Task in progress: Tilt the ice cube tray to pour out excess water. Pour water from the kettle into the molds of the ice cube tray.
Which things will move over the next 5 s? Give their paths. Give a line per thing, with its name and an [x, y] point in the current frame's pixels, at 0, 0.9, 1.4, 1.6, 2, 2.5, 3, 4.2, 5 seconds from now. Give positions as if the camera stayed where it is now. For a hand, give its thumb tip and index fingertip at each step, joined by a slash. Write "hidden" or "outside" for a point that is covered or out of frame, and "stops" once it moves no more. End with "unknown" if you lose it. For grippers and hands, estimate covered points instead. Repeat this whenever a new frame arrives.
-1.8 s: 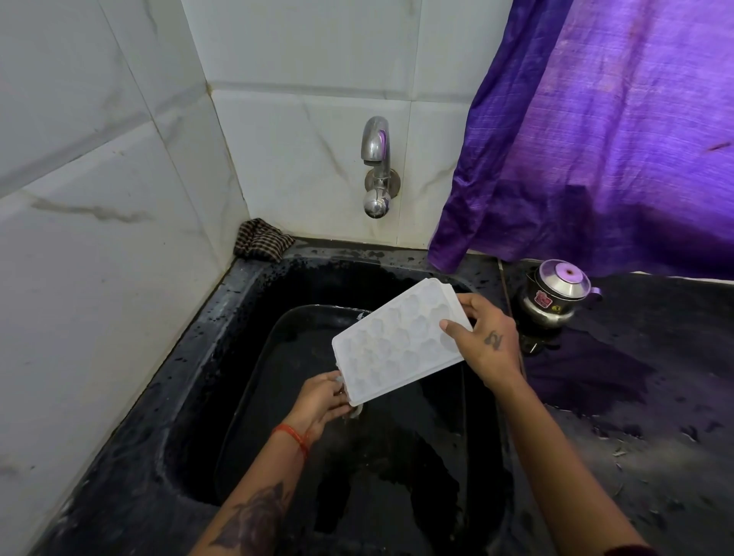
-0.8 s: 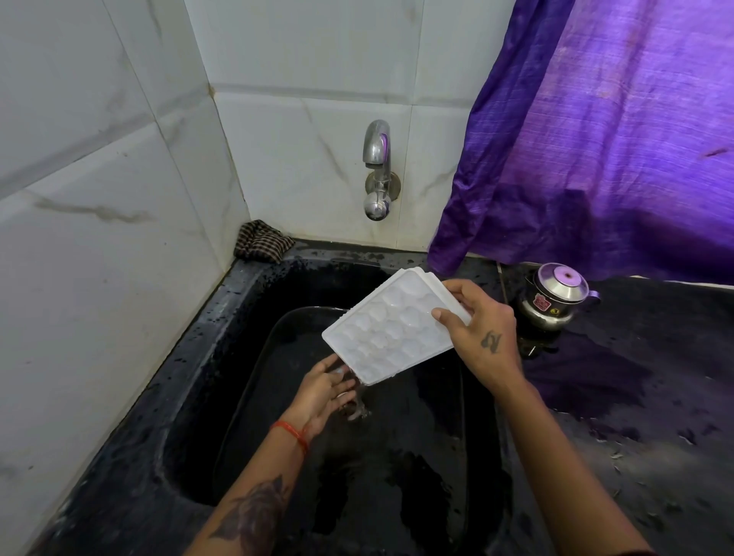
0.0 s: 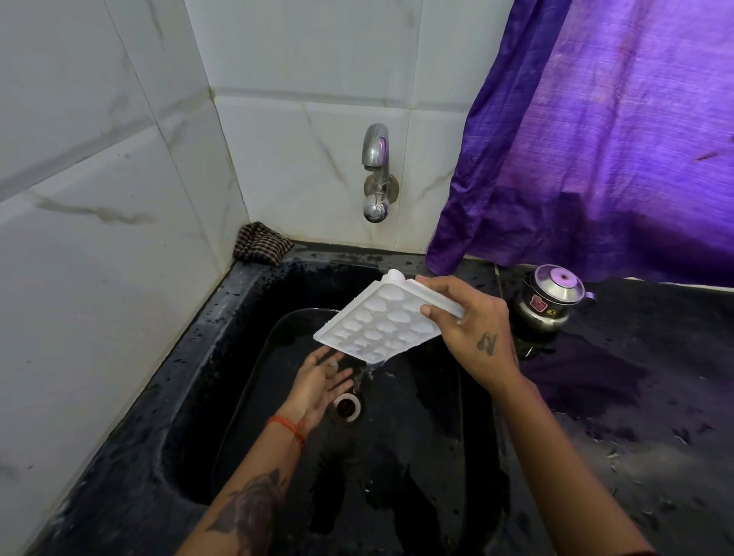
white ice cube tray: [385, 319] [384, 307] [384, 304] [384, 301] [383, 299] [398, 333] [450, 362] [604, 382] [607, 391]
left hand: [336, 367]/[332, 347] [329, 349]/[314, 325] [327, 344]/[313, 319] [327, 343]/[314, 317] [327, 343]/[315, 315] [333, 360]/[331, 343] [373, 360]/[374, 346] [525, 360]/[515, 347] [545, 327]/[511, 299]
right hand: [425, 306]/[419, 284] [425, 299]/[421, 283] [429, 296]/[424, 282] [428, 295]/[423, 283] [429, 296]/[422, 282] [446, 319]/[448, 303] [519, 348]/[528, 341] [682, 388]/[681, 391] [629, 334]/[643, 318]

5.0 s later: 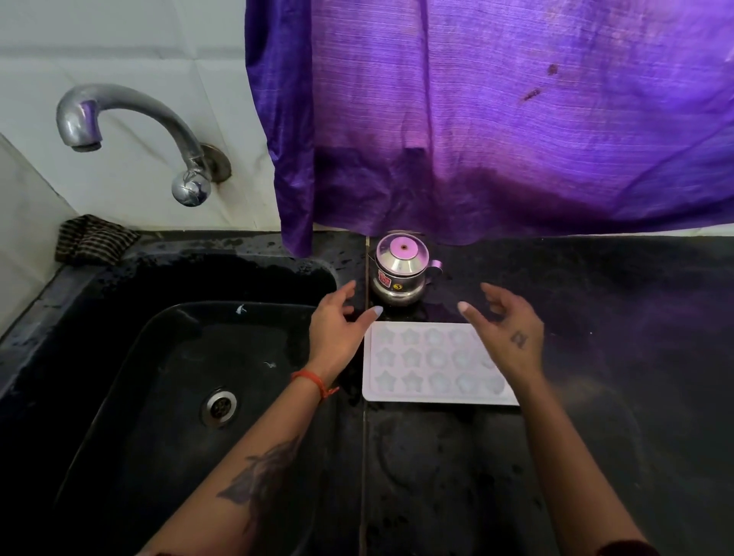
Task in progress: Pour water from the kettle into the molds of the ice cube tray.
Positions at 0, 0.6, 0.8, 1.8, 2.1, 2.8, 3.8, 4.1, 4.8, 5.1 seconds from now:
small steel kettle with pink lid: [400, 269] [401, 267] [402, 268] [414, 277] [435, 316] [455, 338] [443, 331] [441, 325] [472, 336] [474, 337]
left hand: [380, 306]/[353, 278] [389, 254]/[386, 251] [381, 248]/[389, 255] [384, 257]/[402, 260] [399, 299]/[419, 299] [453, 356]/[445, 331] [439, 345]/[432, 328] [444, 337]/[424, 316] [468, 346]/[455, 329] [466, 346]/[459, 334]
right hand: [461, 304]/[482, 283] [407, 265]/[422, 258] [407, 263]/[422, 264] [421, 267]/[449, 285] [446, 305]/[470, 321] [458, 311]/[487, 335] [440, 302]/[470, 328] [447, 306]/[469, 325] [474, 307]/[499, 333] [471, 306]/[500, 333]

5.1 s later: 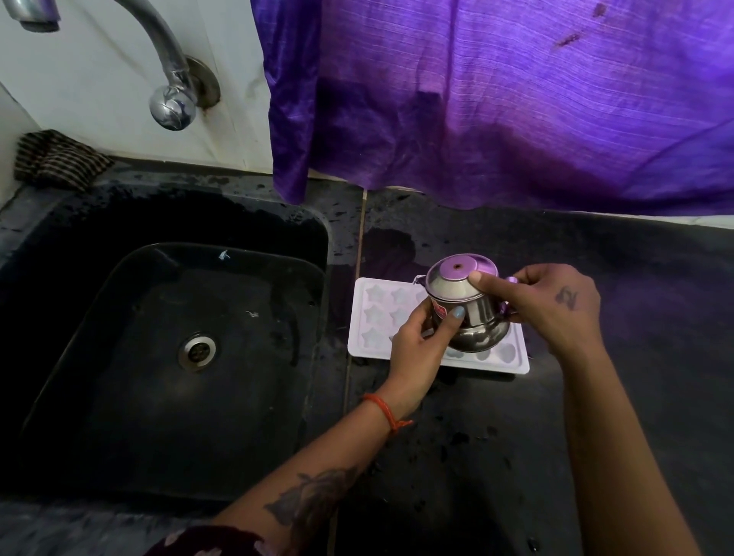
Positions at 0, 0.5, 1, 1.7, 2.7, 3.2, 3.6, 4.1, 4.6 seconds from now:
small steel kettle with pink lid: [468, 302] [468, 302] [467, 295] [486, 307] [489, 308] [505, 306] [520, 313] [525, 318] [526, 317]
left hand: [460, 310]/[452, 298] [459, 309]/[454, 297] [462, 308]/[452, 286] [478, 309]/[473, 300] [482, 310]/[478, 301] [502, 313]/[486, 293] [516, 313]/[511, 306] [522, 317]/[519, 314] [522, 319]/[520, 317]
right hand: [472, 268]/[497, 300] [471, 266]/[497, 301] [478, 272]/[495, 296] [492, 270]/[515, 302] [498, 272]/[519, 304] [524, 280]/[537, 310] [535, 277]/[553, 312] [534, 275]/[561, 315] [539, 277]/[563, 316]

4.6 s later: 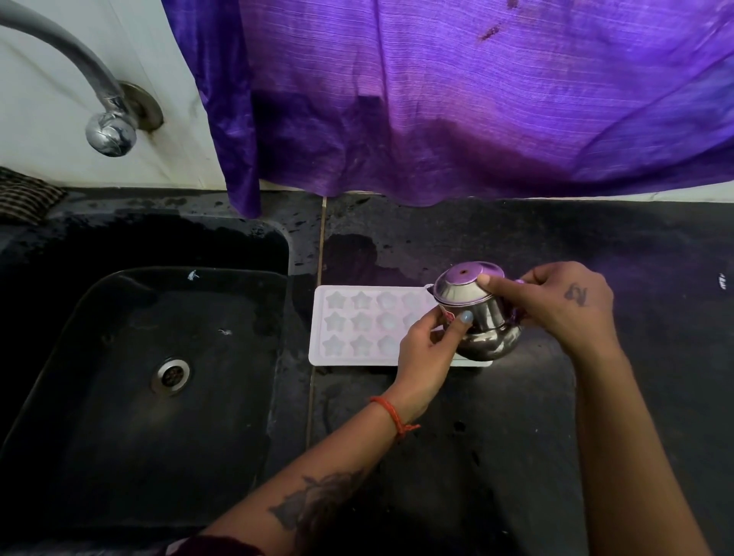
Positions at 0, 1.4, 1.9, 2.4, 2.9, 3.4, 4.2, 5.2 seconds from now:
small steel kettle with pink lid: [476, 310] [501, 311] [502, 312] [509, 307] [529, 313] [528, 315] [518, 307] [389, 316]
left hand: [472, 312]/[473, 310] [496, 309]/[498, 308] [497, 311]/[498, 312] [508, 310]/[501, 299] [524, 314]/[522, 312] [520, 313]/[518, 315] [513, 312]/[508, 300] [386, 327]/[382, 314]
right hand: [480, 269]/[512, 305] [504, 267]/[535, 304] [506, 268]/[538, 307] [523, 274]/[543, 306] [540, 273]/[564, 310] [540, 271]/[565, 307] [541, 275]/[548, 299] [381, 282]/[418, 301]

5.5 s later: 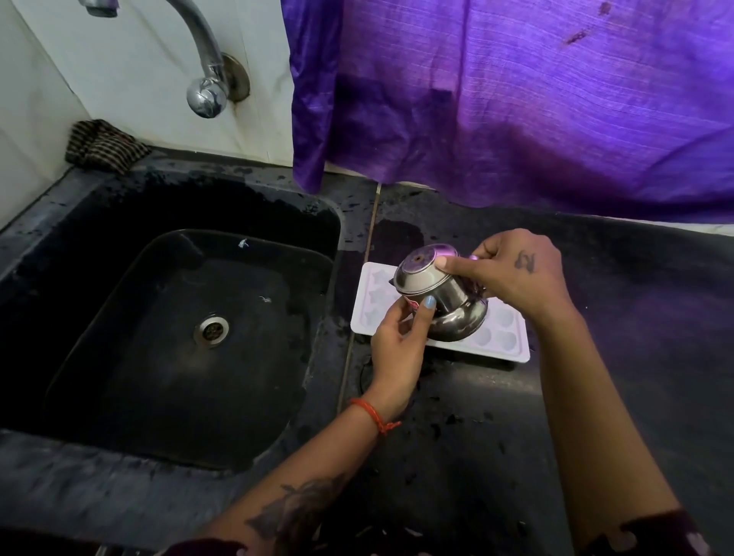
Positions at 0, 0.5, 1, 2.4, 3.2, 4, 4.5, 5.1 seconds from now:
small steel kettle with pink lid: [439, 291] [442, 292] [453, 290] [472, 299] [497, 307] [498, 313] [503, 307] [526, 316]
left hand: [439, 297]/[435, 292] [440, 296]/[438, 292] [448, 299]/[443, 287] [464, 304]/[465, 296] [491, 311]/[496, 309] [485, 313]/[489, 312] [502, 314]/[501, 307] [518, 318]/[521, 317]
right hand: [435, 249]/[471, 276] [437, 250]/[471, 275] [461, 257]/[483, 281] [474, 259]/[503, 288] [504, 267]/[529, 299] [499, 266]/[530, 297] [515, 274]/[536, 303] [537, 274]/[560, 308]

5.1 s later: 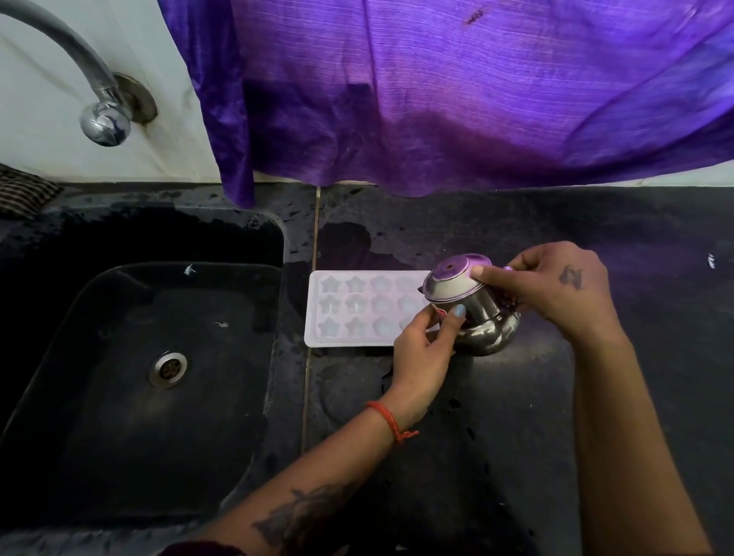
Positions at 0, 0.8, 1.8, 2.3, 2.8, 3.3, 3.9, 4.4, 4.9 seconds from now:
small steel kettle with pink lid: [470, 303] [472, 308] [498, 310] [500, 313] [503, 310] [525, 309] [527, 315] [528, 316] [527, 309]
left hand: [463, 305]/[467, 304] [459, 308]/[463, 308] [487, 309]/[490, 308] [486, 309]/[490, 312] [498, 310]/[501, 313] [529, 312]/[524, 310] [511, 313]/[511, 319] [514, 312]/[513, 317] [527, 310]/[528, 309]
right hand: [471, 260]/[500, 289] [468, 262]/[502, 290] [503, 262]/[529, 292] [503, 262]/[531, 294] [513, 268]/[532, 297] [537, 270]/[555, 299] [535, 264]/[557, 294] [538, 265]/[559, 296] [544, 269]/[558, 296]

